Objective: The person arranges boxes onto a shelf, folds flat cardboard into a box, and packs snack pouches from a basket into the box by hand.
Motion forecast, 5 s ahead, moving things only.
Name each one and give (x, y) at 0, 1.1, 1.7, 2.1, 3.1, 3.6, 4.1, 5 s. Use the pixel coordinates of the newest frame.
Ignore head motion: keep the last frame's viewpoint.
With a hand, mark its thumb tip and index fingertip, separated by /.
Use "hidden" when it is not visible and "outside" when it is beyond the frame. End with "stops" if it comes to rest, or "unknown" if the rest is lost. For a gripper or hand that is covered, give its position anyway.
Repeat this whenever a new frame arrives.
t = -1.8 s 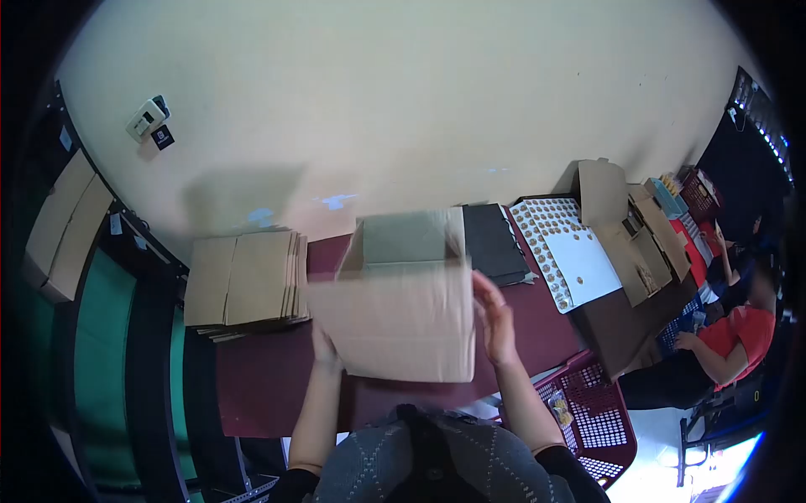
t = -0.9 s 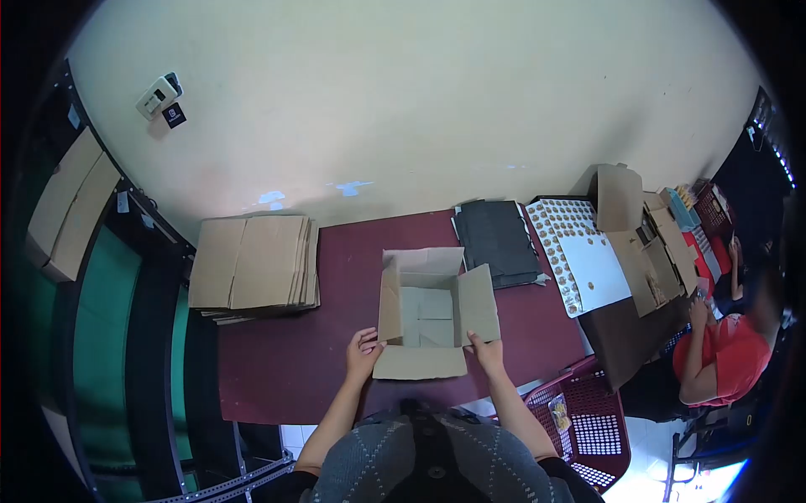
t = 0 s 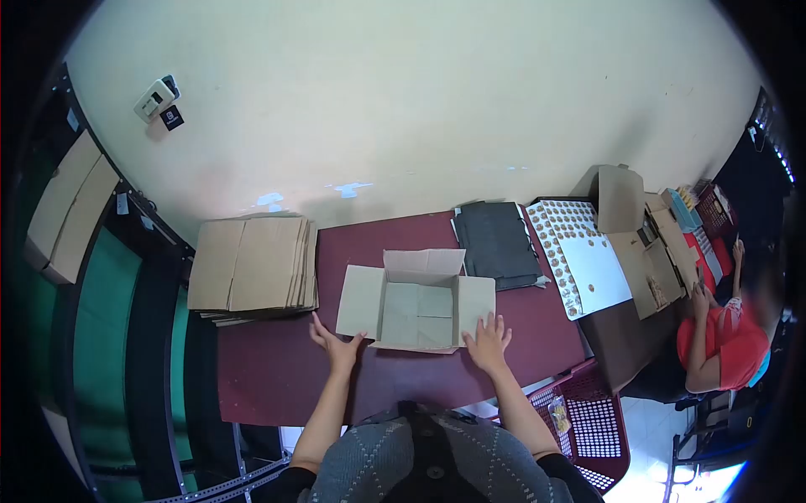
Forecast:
open brown cardboard box: (418, 312) (420, 322) (433, 352) (433, 356) (423, 330) (432, 324) (430, 324) (434, 334)
left hand: (356, 332)/(311, 314) (399, 369)/(372, 327) (394, 391)/(393, 383) (394, 392)/(395, 385) (410, 368)/(414, 345) (398, 346)/(403, 354) (410, 378)/(407, 365) (404, 379)/(403, 362)
right hand: (464, 337)/(486, 314) (446, 368)/(449, 348) (465, 351)/(482, 344) (453, 327)/(453, 318) (462, 325)/(469, 316) (465, 335)/(474, 328) (464, 336)/(475, 310) (454, 296)/(453, 288)

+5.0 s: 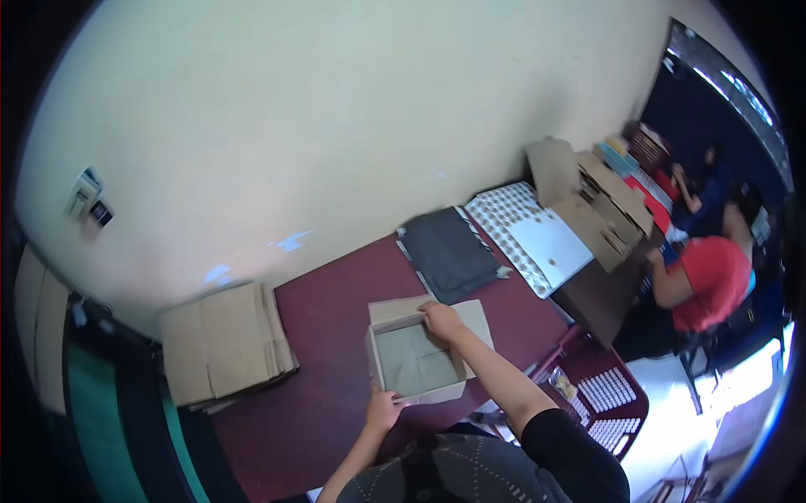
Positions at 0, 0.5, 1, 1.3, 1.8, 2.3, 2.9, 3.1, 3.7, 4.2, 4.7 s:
clear pouch of yellow snack sticks: (563, 384) (563, 384) (563, 384) (563, 384) (568, 389) (543, 387) (544, 327) (498, 329) (435, 336) (421, 335) (412, 344)
left hand: (407, 408)/(399, 394) (487, 363)/(462, 329) (572, 375)/(582, 352) (564, 393)/(569, 383) (558, 381)/(554, 379) (541, 391)/(539, 391) (543, 333)/(536, 326) (499, 342)/(490, 329) (437, 342)/(426, 326) (419, 338)/(411, 328) (409, 347)/(404, 338)
right hand: (425, 316)/(421, 308) (560, 336)/(559, 329) (584, 382)/(583, 380) (575, 420)/(570, 423) (565, 393)/(576, 398) (553, 398)/(549, 401) (544, 360)/(541, 358) (514, 346)/(510, 334) (447, 338)/(435, 327) (430, 336)/(418, 330) (423, 343)/(414, 337)

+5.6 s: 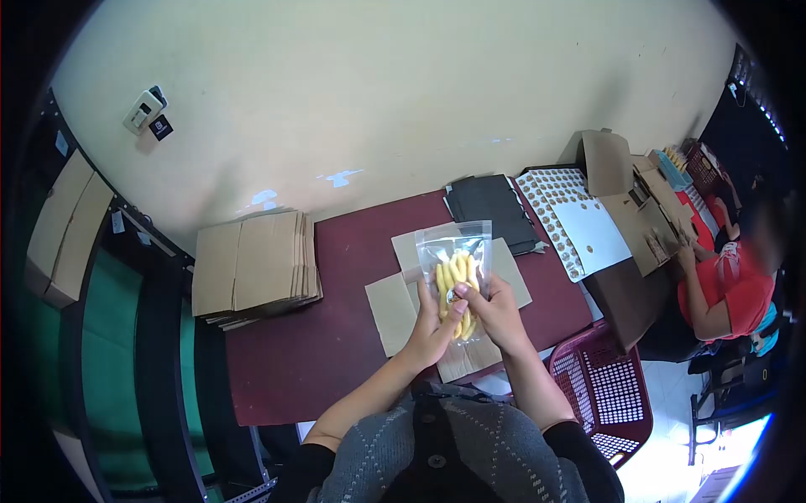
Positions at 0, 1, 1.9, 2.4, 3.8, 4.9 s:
clear pouch of yellow snack sticks: (456, 282) (498, 300) (470, 328) (472, 341) (456, 329) (458, 314)
left hand: (463, 302)/(440, 268) (486, 316)/(475, 283) (460, 303)/(454, 304) (462, 312)/(469, 309) (448, 306)/(462, 305) (443, 308)/(453, 298)
right hand: (459, 287)/(455, 277) (495, 308)/(497, 284) (482, 302)/(472, 301) (499, 316)/(478, 315) (487, 303)/(477, 304) (476, 307)/(469, 304)

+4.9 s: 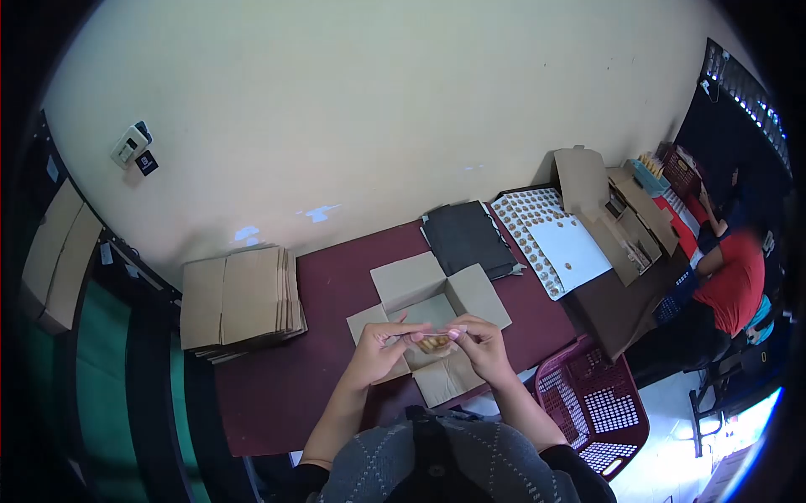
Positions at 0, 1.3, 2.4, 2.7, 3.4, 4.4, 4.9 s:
clear pouch of yellow snack sticks: (433, 342) (431, 326) (433, 332) (436, 335) (443, 347) (439, 360) (435, 340)
left hand: (418, 337)/(428, 327) (431, 332)/(426, 309) (436, 344)/(427, 312) (441, 357)/(423, 310) (448, 363)/(433, 328) (422, 344)/(422, 341) (412, 330)/(406, 306)
right hand: (450, 334)/(444, 332) (437, 328)/(436, 311) (438, 334)/(434, 317) (442, 330)/(436, 320) (461, 329)/(455, 329) (464, 352)/(464, 347) (465, 334)/(459, 326)

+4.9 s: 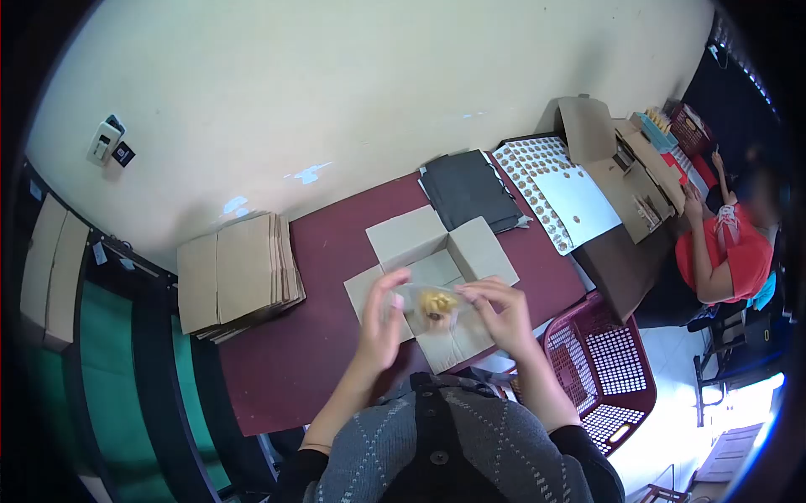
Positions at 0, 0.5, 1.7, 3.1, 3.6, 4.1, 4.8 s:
open brown cardboard box: (428, 283) (428, 283) (428, 283) (413, 288) (401, 287) stops
clear pouch of yellow snack sticks: (436, 307) (439, 323) (441, 286) (444, 282) (385, 300) stops
left hand: (409, 299)/(402, 270) (426, 317)/(441, 282) (434, 312)/(424, 280) (380, 309)/(368, 273) (373, 327)/(362, 292) (406, 317)/(392, 291) (391, 316)/(386, 307)
right hand: (468, 300)/(462, 290) (431, 312)/(435, 290) (471, 265)/(460, 268) (446, 279)/(459, 279) (382, 298)/(399, 289) (389, 302)/(403, 301) (403, 288)/(407, 281)

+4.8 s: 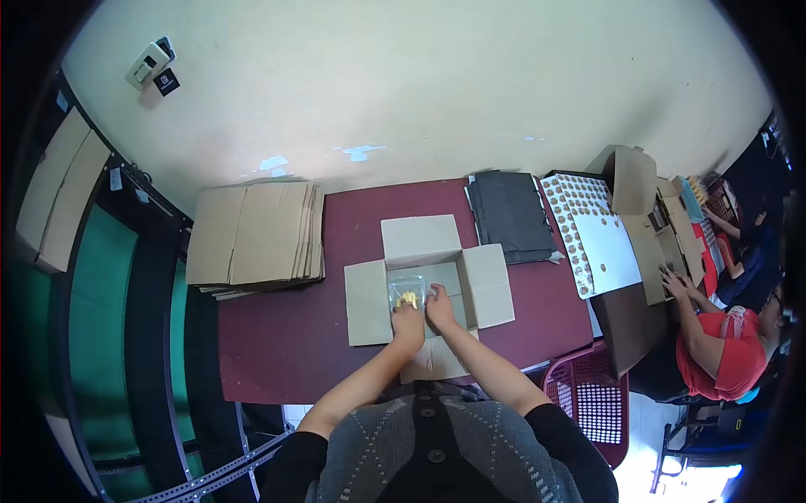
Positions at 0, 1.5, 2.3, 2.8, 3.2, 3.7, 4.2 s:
left hand: (409, 318)/(406, 307) (414, 325)/(414, 293) (423, 320)/(414, 295) (421, 316)/(413, 295) (420, 314)/(411, 297) (419, 316)/(411, 298) (438, 323)/(429, 297)
right hand: (427, 293)/(432, 286) (418, 302)/(425, 291) (416, 301)/(425, 294) (415, 302)/(424, 295) (414, 302)/(423, 295) (413, 304)/(423, 298) (427, 304)/(434, 296)

